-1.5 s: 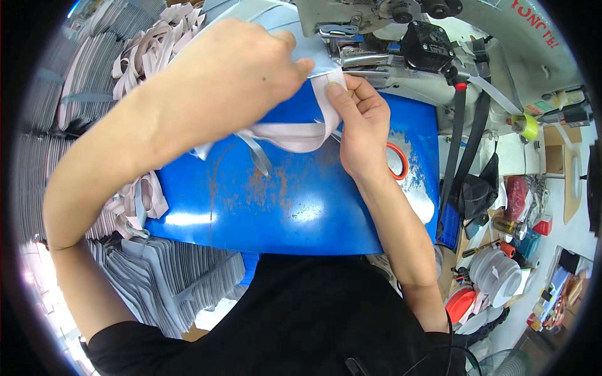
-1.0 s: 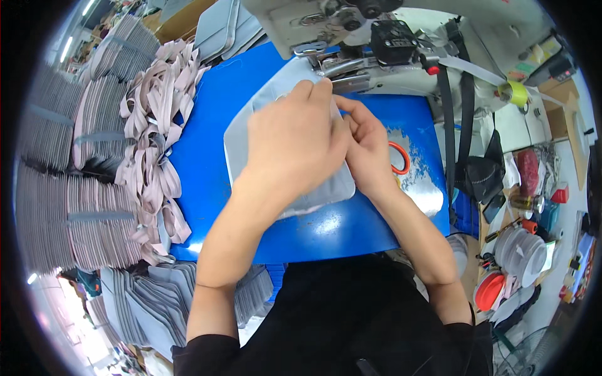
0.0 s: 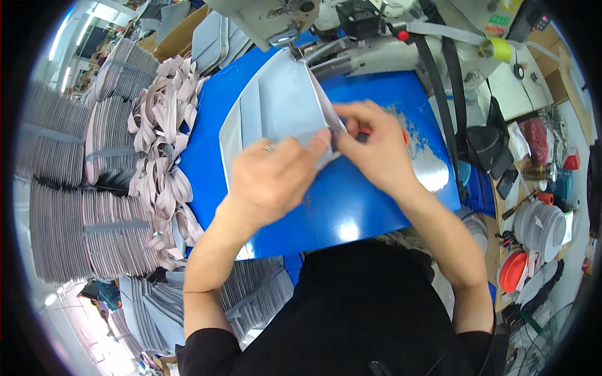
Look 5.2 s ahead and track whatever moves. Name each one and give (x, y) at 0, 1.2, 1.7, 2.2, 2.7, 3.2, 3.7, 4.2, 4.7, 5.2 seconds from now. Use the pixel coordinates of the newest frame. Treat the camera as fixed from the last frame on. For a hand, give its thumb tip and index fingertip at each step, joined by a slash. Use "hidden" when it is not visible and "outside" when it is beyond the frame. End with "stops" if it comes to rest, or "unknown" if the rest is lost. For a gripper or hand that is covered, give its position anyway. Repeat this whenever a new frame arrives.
gray mesh-pocket panel with pink backing and trim: (277, 113) (257, 78) (243, 154) (260, 161) (314, 172) (311, 169) (289, 140) (281, 136) (272, 136) (256, 96)
left hand: (304, 163)/(324, 133) (268, 109)/(286, 69) (263, 98)/(293, 75) (281, 91)/(292, 67) (311, 89)/(309, 75) (304, 114)/(319, 86) (243, 141)/(231, 124) (222, 141)/(212, 117) (214, 138)/(203, 114) (200, 86)/(188, 71)
right hand: (340, 134)/(334, 111) (299, 75)/(299, 73) (310, 87)/(307, 84) (307, 76)/(306, 81) (317, 83)/(312, 84) (329, 107)/(316, 100) (314, 77)/(302, 82) (373, 65)/(360, 81) (336, 126)/(319, 114) (320, 84)/(315, 80)

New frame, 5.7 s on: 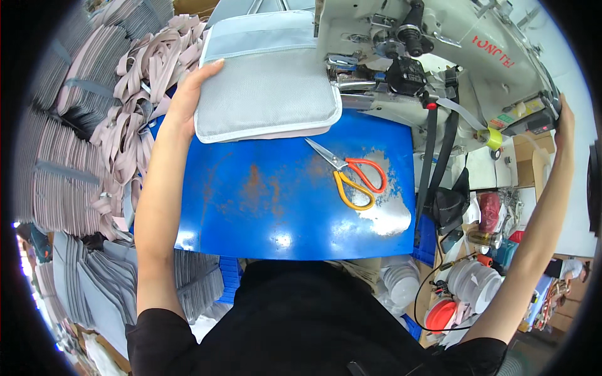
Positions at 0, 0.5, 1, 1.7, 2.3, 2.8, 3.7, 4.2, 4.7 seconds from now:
gray mesh-pocket panel with pink backing and trim: (265, 83) (215, 131) (231, 140) (267, 198) (261, 193) (261, 193) (261, 193) (251, 160) (283, 195)
plain gray fabric panel: hidden hidden hidden (107, 323) hidden hidden (268, 263) (249, 221) (257, 254)
scissors with red and yellow handles: (346, 171) (346, 171) (333, 176) (363, 154) (362, 161) stops
left hand: (222, 62)/(234, 62) (183, 143)/(187, 134) (191, 150)/(196, 142) (258, 264)/(261, 233) (108, 317)/(98, 295) (81, 294)/(75, 284) (214, 209)/(213, 215) (211, 164)/(211, 162) (226, 216)/(216, 207)
right hand: (560, 93)/(553, 94) (474, 157)/(481, 145) (329, 204)/(336, 163) (375, 171)/(370, 144) (247, 277)/(228, 251) (204, 308)/(190, 277) (294, 228)/(321, 225) (272, 174)/(278, 169) (324, 213)/(330, 204)

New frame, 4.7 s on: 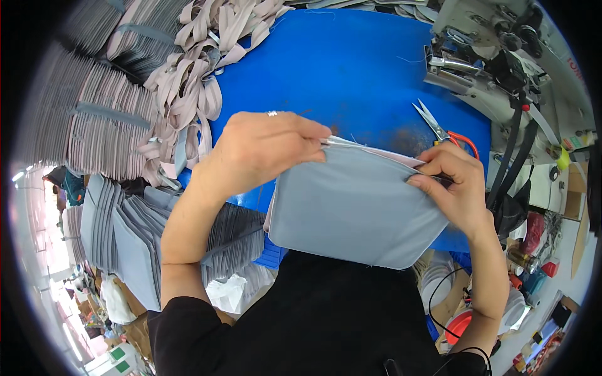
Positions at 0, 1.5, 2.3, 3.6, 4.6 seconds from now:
gray mesh-pocket panel with pink backing and trim: (376, 152) hidden hidden hidden (392, 88)
plain gray fabric panel: (350, 205) (387, 95) (397, 90) (400, 29) (378, 23)
left hand: (316, 159)/(310, 145) (403, 32)/(391, 26) (405, 18)/outside (421, 86)/(435, 85) (378, 30)/(384, 30)
right hand: (414, 182)/(422, 174) (425, 106)/(421, 112) (436, 91)/(423, 92) (424, 84)/(416, 85) (431, 68)/(422, 76)

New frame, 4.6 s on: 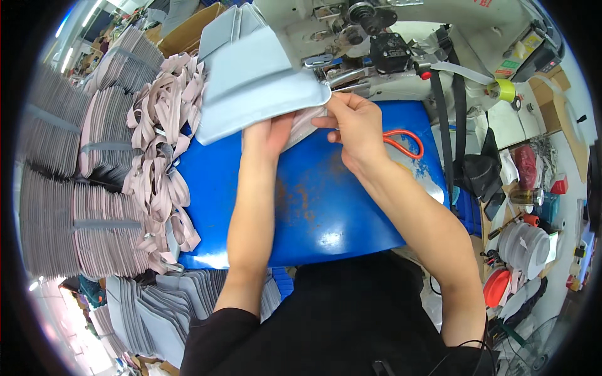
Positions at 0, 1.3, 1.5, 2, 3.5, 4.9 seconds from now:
gray mesh-pocket panel with pink backing and trim: (303, 127) (279, 154) (304, 159) (335, 190) hidden (271, 167)
plain gray fabric panel: (256, 86) (242, 69) (234, 85) (256, 127) (269, 114) (267, 71)
left hand: (271, 82)/(279, 76) (258, 107)/(296, 92) (276, 128)/(304, 94) (318, 139)/(322, 97) (328, 162)/(337, 143) (267, 115)/(305, 92)
right hand: (323, 94)/(322, 103) (321, 111)/(318, 103) (322, 108)/(318, 101) (329, 126)/(325, 105) (321, 92)/(319, 96) (321, 105)/(317, 100)

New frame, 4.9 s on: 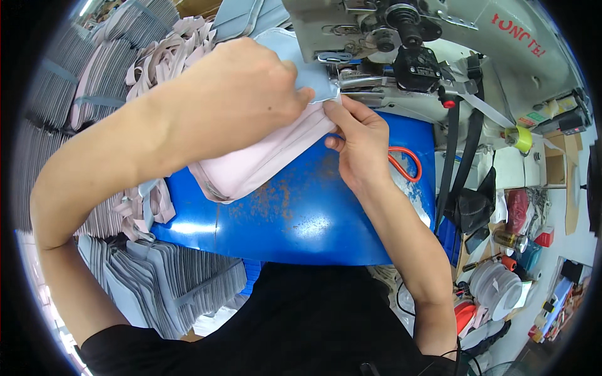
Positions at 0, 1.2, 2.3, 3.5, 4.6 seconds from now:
gray mesh-pocket panel with pink backing and trim: (259, 160) hidden (313, 126) (289, 127) (300, 124)
plain gray fabric panel: (277, 55) (293, 159) (281, 69) (282, 81) (246, 60)
left hand: (266, 104)/(314, 87) (334, 235)/(350, 224) (290, 115)/(327, 89) (260, 115)/(281, 83) (271, 109)/(299, 90)
right hand: (328, 104)/(325, 96) (344, 219)/(341, 194) (327, 101)/(327, 97) (318, 97)/(328, 92) (327, 103)/(326, 95)

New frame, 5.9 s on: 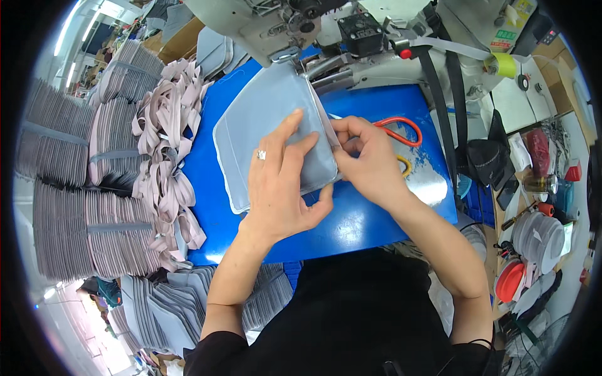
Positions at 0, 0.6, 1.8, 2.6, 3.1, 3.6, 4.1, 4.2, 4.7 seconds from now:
gray mesh-pocket panel with pink backing and trim: hidden hidden (269, 132) (259, 201) hidden hidden hidden hidden hidden
plain gray fabric panel: (265, 127) (237, 117) (223, 89) (211, 137) (276, 157) (290, 163) (275, 152) stops
left hand: (310, 166)/(312, 131) (306, 128)/(312, 114) (265, 110)/(290, 87) (283, 110)/(289, 87) (315, 106)/(310, 93) (240, 179)/(233, 161) (217, 159)/(210, 139) (218, 158)/(210, 139) (232, 183)/(223, 162)
right hand: (332, 154)/(327, 129) (315, 116)/(308, 109) (308, 100)/(307, 90) (304, 93)/(306, 92) (319, 99)/(318, 102) (329, 124)/(316, 116) (349, 88)/(336, 89) (400, 65)/(384, 71) (333, 147)/(336, 131)

